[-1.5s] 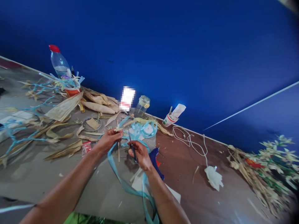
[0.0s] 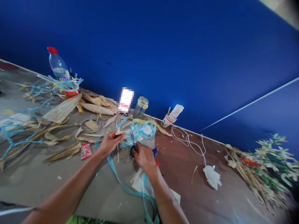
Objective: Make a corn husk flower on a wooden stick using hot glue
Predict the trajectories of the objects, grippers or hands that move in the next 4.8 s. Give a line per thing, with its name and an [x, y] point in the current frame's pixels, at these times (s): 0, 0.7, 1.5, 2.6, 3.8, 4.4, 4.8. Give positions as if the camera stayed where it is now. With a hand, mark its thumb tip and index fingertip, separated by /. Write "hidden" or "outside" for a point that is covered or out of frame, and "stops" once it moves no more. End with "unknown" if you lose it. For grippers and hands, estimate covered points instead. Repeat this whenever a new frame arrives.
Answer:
corn husk flower on a wooden stick: [119, 133] [125, 139] [131, 141] [133, 141] [134, 150] [133, 155] [133, 157]
left hand: [127, 136]/[125, 137] [131, 141]/[128, 144] [129, 142]/[130, 147] [132, 144]/[130, 145] [132, 148]/[132, 151] [132, 154]/[131, 155] [132, 156]/[133, 155]
right hand: [135, 151]/[135, 144] [131, 142]/[131, 141] [142, 140]/[143, 141] [145, 141]/[145, 141] [136, 151]/[137, 152] [138, 149]/[139, 151] [137, 154]/[138, 156]

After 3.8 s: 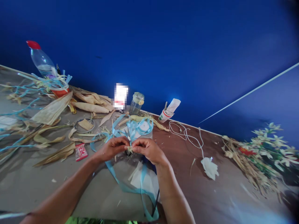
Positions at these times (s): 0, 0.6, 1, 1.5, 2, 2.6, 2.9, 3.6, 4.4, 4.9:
corn husk flower on a wooden stick: [130, 148] [129, 153] [129, 155] [129, 156] [128, 156] [117, 142] [116, 141] stops
blue hot glue gun: [149, 162] [149, 162] [149, 162] [149, 162] [149, 162] [150, 160] [151, 159] [164, 158] [144, 147] [143, 147]
left hand: [128, 147]/[128, 149] [128, 152]/[128, 153] [128, 155]/[129, 153] [128, 155]/[128, 156] [126, 155]/[126, 155] [116, 145]/[117, 143] [116, 144]/[115, 141] stops
right hand: [131, 149]/[133, 150] [133, 147]/[135, 148] [133, 152]/[134, 154] [131, 154]/[132, 155] [131, 152]/[132, 152] [151, 156]/[150, 148] [155, 169]/[156, 156] [162, 166]/[160, 158] [147, 155]/[138, 155] [144, 154]/[138, 157]

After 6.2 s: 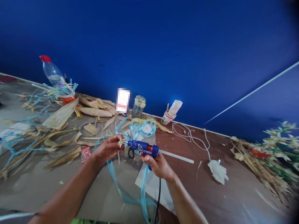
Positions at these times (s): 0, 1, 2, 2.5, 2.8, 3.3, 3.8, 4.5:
corn husk flower on a wooden stick: [121, 142] [122, 142] [122, 140] [120, 139] [118, 137] [116, 137] [121, 142] [126, 142]
blue hot glue gun: [143, 148] [149, 148] [141, 150] [140, 150] [144, 148] [150, 145] [153, 162] hidden
left hand: [121, 145]/[121, 143] [121, 146]/[122, 143] [122, 143]/[124, 139] [121, 143]/[126, 137] [119, 142]/[123, 134] [118, 141]/[121, 132] [120, 145]/[124, 138] [125, 145]/[127, 140]
right hand: [145, 156]/[141, 159] [152, 158]/[143, 157] [140, 160]/[139, 156] [138, 160]/[138, 157] [146, 156]/[140, 156] [149, 152]/[145, 153] [158, 166]/[155, 158] [130, 141]/[128, 143]

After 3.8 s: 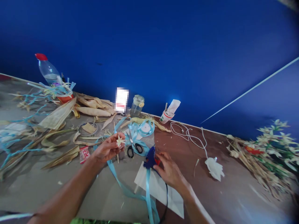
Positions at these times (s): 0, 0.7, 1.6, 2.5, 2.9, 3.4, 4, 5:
right hand: [156, 164]/[154, 156] [129, 140]/[127, 142] [129, 139]/[128, 143] [129, 135]/[129, 140] [127, 136]/[126, 140] [126, 136]/[125, 140] [124, 136]/[124, 140] [127, 140]/[126, 138]

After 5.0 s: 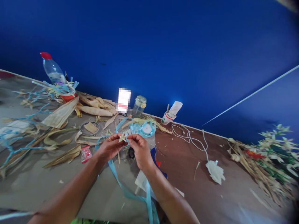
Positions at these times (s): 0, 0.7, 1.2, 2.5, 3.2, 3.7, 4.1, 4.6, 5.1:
corn husk flower on a wooden stick: [123, 138] [123, 136] [123, 137] [130, 140] [129, 140] [130, 138] [132, 140] [131, 138] [128, 138]
left hand: [122, 140]/[123, 137] [124, 140]/[123, 137] [125, 140]/[124, 138] [130, 143]/[130, 141] [129, 143]/[129, 139] [128, 141]/[129, 137] [130, 143]/[130, 145] [129, 142]/[128, 144] [127, 141]/[127, 142]
right hand: [129, 140]/[128, 139] [127, 144]/[122, 139] [128, 145]/[122, 138] [133, 141]/[131, 144] [132, 142]/[129, 146] [132, 139]/[130, 142] [130, 140]/[130, 145] [129, 140]/[128, 144] [130, 141]/[128, 134]

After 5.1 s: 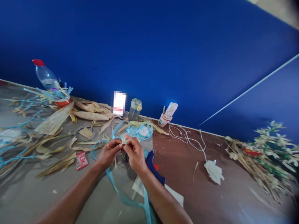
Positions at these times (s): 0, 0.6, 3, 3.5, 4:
blue hot glue gun: [151, 163] [150, 164] hidden [142, 156] [142, 156]
right hand: [125, 145]/[124, 138] [154, 171]/[152, 159] unknown

